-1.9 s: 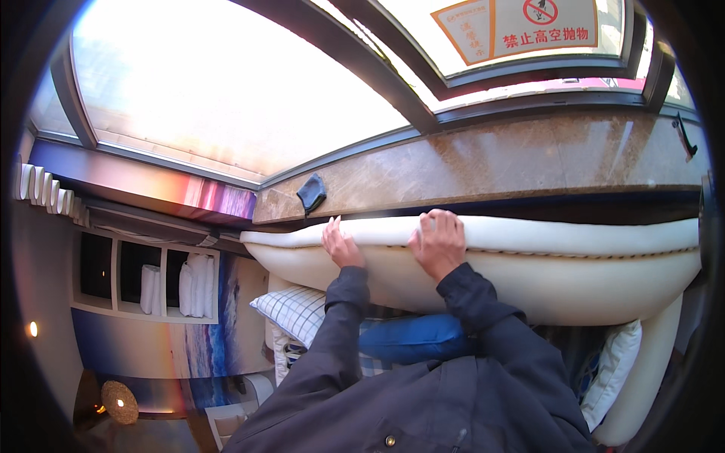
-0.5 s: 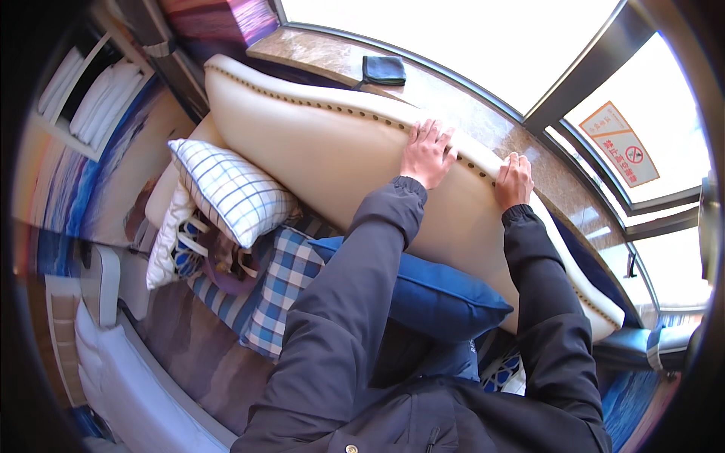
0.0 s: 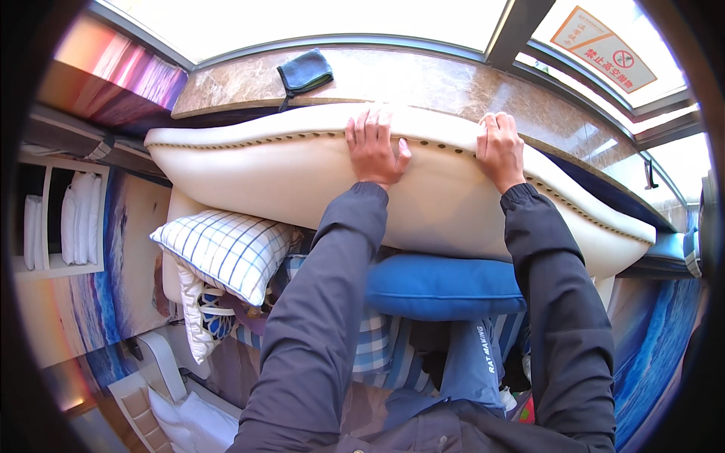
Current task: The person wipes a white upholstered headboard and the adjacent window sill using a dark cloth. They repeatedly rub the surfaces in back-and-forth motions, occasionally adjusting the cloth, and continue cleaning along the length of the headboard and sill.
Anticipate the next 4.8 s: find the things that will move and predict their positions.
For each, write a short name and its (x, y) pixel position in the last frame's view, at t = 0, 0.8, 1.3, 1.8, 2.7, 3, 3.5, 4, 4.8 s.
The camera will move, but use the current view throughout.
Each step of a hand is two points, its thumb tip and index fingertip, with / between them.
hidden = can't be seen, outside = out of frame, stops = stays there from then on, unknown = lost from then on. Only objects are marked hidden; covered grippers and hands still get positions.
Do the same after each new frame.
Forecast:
dark blue-grey cleaning cloth: (305, 72) (305, 72) (305, 72) (305, 72) (305, 72) (307, 66) (367, 56) (311, 84) (414, 97)
left hand: (403, 141)/(389, 110) (399, 151)/(387, 118) (374, 152)/(370, 128) (280, 131)/(280, 128) (290, 129)/(292, 125) (262, 122)/(261, 115) (269, 124)/(273, 130) (266, 124)/(269, 130) (263, 124)/(265, 128)
right hand: (483, 128)/(485, 121) (487, 135)/(489, 130) (500, 150)/(494, 138) (502, 155)/(497, 144) (341, 108)/(342, 92) (302, 88)/(307, 71) (363, 74)/(375, 61) (315, 102)/(319, 81) (425, 120)/(421, 98)

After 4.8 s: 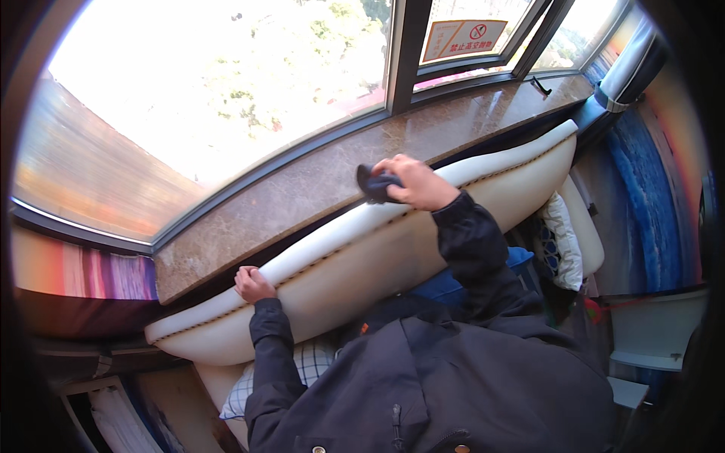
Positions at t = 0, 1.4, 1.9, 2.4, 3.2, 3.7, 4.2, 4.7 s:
dark blue-grey cleaning cloth: (379, 185) (325, 244) (322, 255) (326, 247) (299, 256) (230, 300) (293, 257) (232, 299)
left hand: (252, 268)/(254, 271) (314, 251)/(302, 247) (311, 253)/(293, 261) (331, 249)/(329, 233) (339, 259)/(311, 231) (260, 301)/(236, 279) (328, 268)/(303, 236) (264, 306)/(240, 279)
right hand: (391, 193)/(377, 179) (342, 259)/(325, 247) (373, 220)/(365, 210) (381, 217)/(371, 208) (382, 222)/(379, 208) (387, 218)/(385, 204) (381, 214)/(382, 202) (374, 214)/(368, 198)

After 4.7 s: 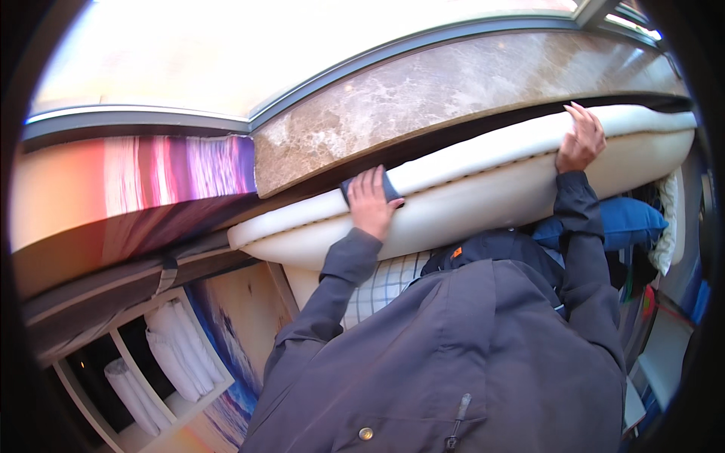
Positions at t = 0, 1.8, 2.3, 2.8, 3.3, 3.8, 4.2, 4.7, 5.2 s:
dark blue-grey cleaning cloth: (372, 190) (361, 192) (435, 167) (472, 153) (366, 195) (471, 147) (338, 200) (477, 150) (425, 172)
left hand: (404, 200)/(383, 164) (397, 194)/(384, 162) (460, 163)/(440, 134) (510, 154)/(497, 124) (384, 196)/(368, 169) (492, 162)/(473, 117) (370, 203)/(347, 175) (494, 166)/(484, 121) (443, 185)/(428, 145)
right hand: (571, 126)/(566, 106) (529, 109)/(535, 107) (538, 108)/(540, 106) (545, 104)/(549, 106) (542, 107)/(546, 112) (538, 104)/(542, 105) (546, 103)/(551, 105) (542, 107)/(547, 108) (543, 108)/(547, 111)

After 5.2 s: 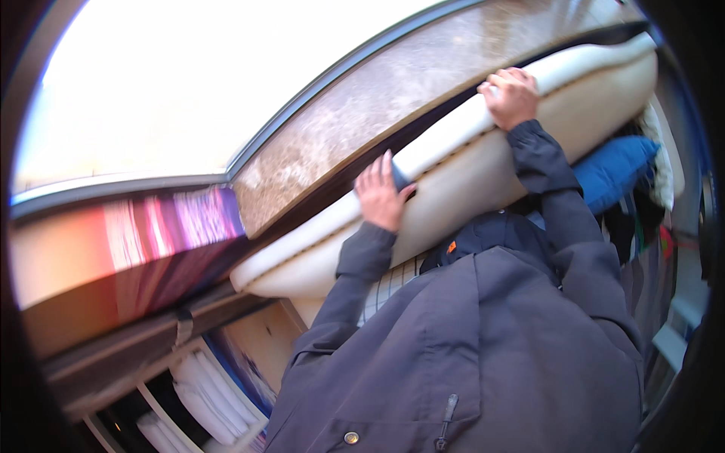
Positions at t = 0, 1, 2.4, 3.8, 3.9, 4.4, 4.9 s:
dark blue-grey cleaning cloth: (392, 180) (327, 219) (343, 218) (458, 135) (418, 167) (390, 190) (379, 197)
left hand: (413, 188)/(386, 154) (361, 216)/(357, 186) (355, 226)/(336, 195) (470, 143)/(455, 103) (428, 171)/(412, 135) (400, 196)/(383, 157) (391, 203)/(370, 169)

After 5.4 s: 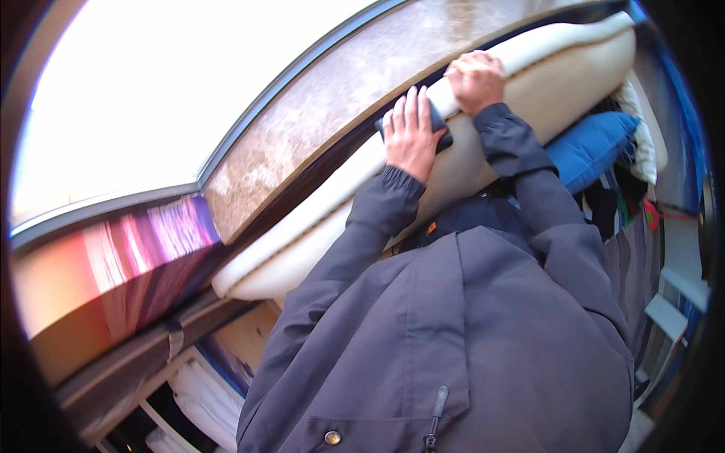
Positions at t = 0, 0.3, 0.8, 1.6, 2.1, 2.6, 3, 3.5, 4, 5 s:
dark blue-grey cleaning cloth: (415, 125) (387, 151) (376, 166) (393, 125) (345, 181) (396, 126) (282, 213) (294, 208) (431, 84) (301, 199)
left hand: (441, 132)/(420, 92) (403, 158)/(379, 123) (393, 169)/(366, 134) (404, 125)/(392, 115) (370, 191)/(338, 164) (413, 128)/(393, 117) (289, 206)/(286, 213) (299, 201)/(297, 208) (444, 87)/(422, 88) (304, 194)/(301, 199)
right hand: (447, 69)/(452, 69) (451, 67)/(454, 66) (449, 70)/(455, 71) (450, 72)/(452, 74) (456, 70)/(459, 73) (460, 68)/(463, 66) (455, 61)/(466, 62) (452, 63)/(462, 65) (449, 69)/(453, 67) (453, 71)/(451, 74)

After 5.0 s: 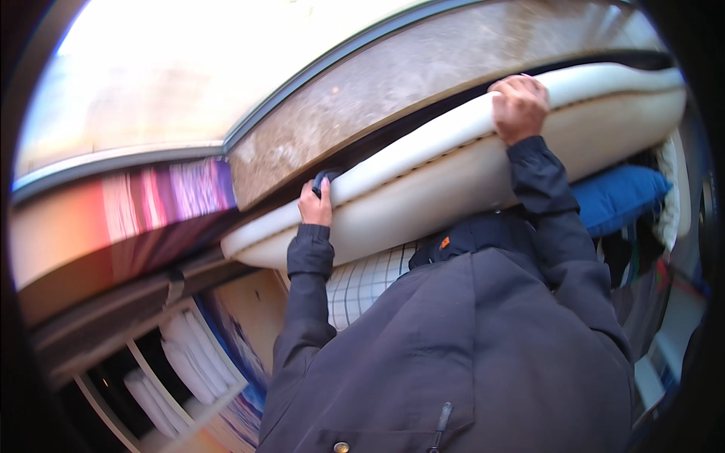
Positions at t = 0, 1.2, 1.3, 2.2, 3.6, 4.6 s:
dark blue-grey cleaning cloth: (323, 181) (490, 93) (445, 110) (321, 183) (351, 155) (455, 107)
left hand: (326, 177)/(323, 181) (503, 97)/(486, 94) (451, 113)/(444, 112) (326, 179)/(320, 185) (361, 154)/(354, 152) (461, 100)/(445, 104)
right hand: (498, 90)/(495, 91) (501, 87)/(503, 85) (505, 86)/(505, 86) (508, 85)/(506, 89) (485, 94)/(489, 91) (483, 111)/(482, 102)

